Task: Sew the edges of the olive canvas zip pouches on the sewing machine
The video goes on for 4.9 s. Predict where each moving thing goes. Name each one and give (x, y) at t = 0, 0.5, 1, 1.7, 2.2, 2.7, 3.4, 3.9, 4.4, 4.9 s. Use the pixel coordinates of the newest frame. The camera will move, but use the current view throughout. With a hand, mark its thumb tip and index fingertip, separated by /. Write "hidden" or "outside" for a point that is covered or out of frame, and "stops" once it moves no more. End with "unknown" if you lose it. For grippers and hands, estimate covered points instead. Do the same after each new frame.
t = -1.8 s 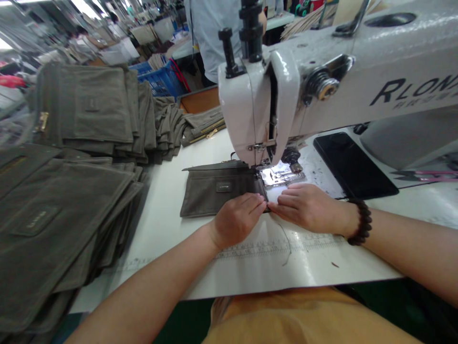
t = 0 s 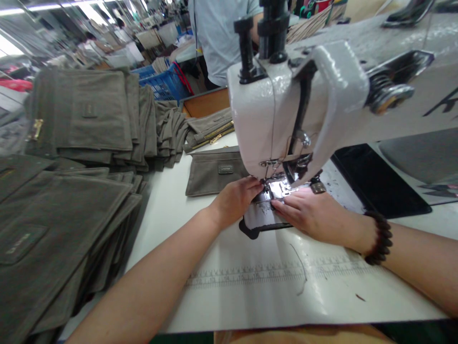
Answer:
olive canvas zip pouch: (222, 172) (221, 173) (260, 256) (262, 266) (265, 262) (264, 261) (255, 260) (256, 263) (255, 270) (252, 246)
left hand: (255, 192)/(263, 188) (247, 182)/(246, 171) (273, 255)/(265, 230) (253, 222)/(258, 210) (272, 240)/(278, 215) (274, 241)/(277, 216) (290, 330)/(300, 311) outside/(303, 321) outside/(301, 320) (282, 328)/(293, 297)
right hand: (282, 211)/(276, 206) (278, 212)/(280, 208) (292, 240)/(296, 235) (288, 227)/(273, 213) (289, 239)/(290, 239) (292, 237)/(294, 239) (328, 343)/(320, 339) (327, 337)/outside outside/(313, 336) (325, 332)/(308, 319)

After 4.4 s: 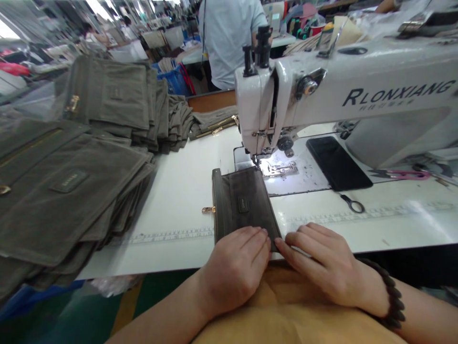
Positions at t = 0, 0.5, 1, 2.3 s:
olive canvas zip pouch: (243, 212) (242, 201) (238, 186) (229, 150)
left hand: (270, 252)/(273, 243) (259, 244)/(269, 233) (254, 216)/(261, 213) (244, 173)/(250, 170)
right hand: (292, 254)/(279, 247) (287, 243)/(278, 246) (272, 218)/(270, 221) (269, 184)/(260, 179)

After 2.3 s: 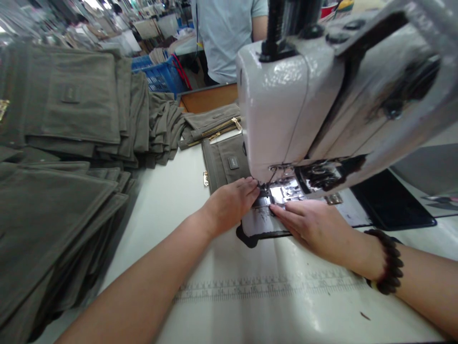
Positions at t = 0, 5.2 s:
olive canvas zip pouch: (230, 167) (237, 243)
left hand: (251, 199)/(258, 192) (269, 244)/(274, 214)

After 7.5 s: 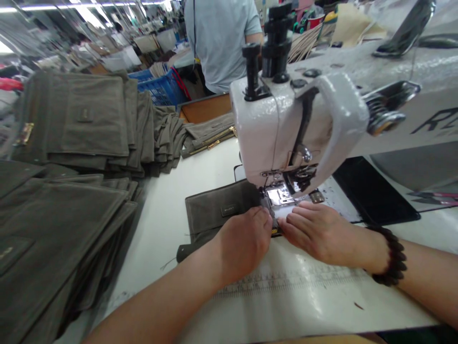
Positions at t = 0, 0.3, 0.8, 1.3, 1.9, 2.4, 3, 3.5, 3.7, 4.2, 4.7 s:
olive canvas zip pouch: (226, 218) (225, 215) (224, 200) (224, 200) (224, 198) (223, 196) (223, 193) (224, 194) (224, 193) (223, 205) (224, 247)
left hand: (267, 233)/(271, 223) (268, 229)/(274, 220) (262, 216)/(268, 206) (258, 205)/(263, 200) (258, 219)/(266, 210) (260, 215)/(270, 205) (259, 208)/(267, 201) (261, 212)/(268, 204) (259, 208)/(266, 204) (258, 225)/(265, 215) (255, 303)/(267, 287)
right hand: (285, 232)/(288, 233) (286, 232)/(285, 231) (286, 210)/(284, 214) (285, 211)/(292, 213) (284, 213)/(277, 211) (285, 210)/(276, 211) (284, 203)/(273, 201) (280, 205)/(272, 205) (283, 205)/(272, 199) (283, 219)/(286, 217) (300, 291)/(284, 272)

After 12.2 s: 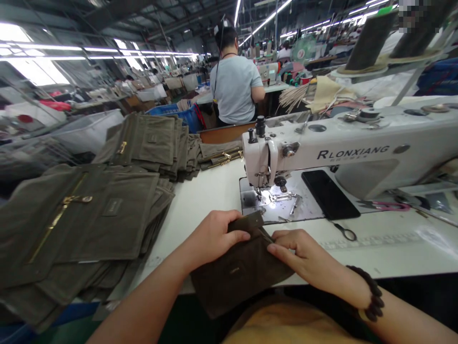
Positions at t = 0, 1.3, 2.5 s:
olive canvas zip pouch: (240, 265) (239, 258) (239, 212)
left hand: (247, 235)/(248, 231) (251, 216)/(246, 224) unknown
right hand: (267, 245)/(287, 265) (267, 245)/(277, 244) (269, 221)/(267, 221)

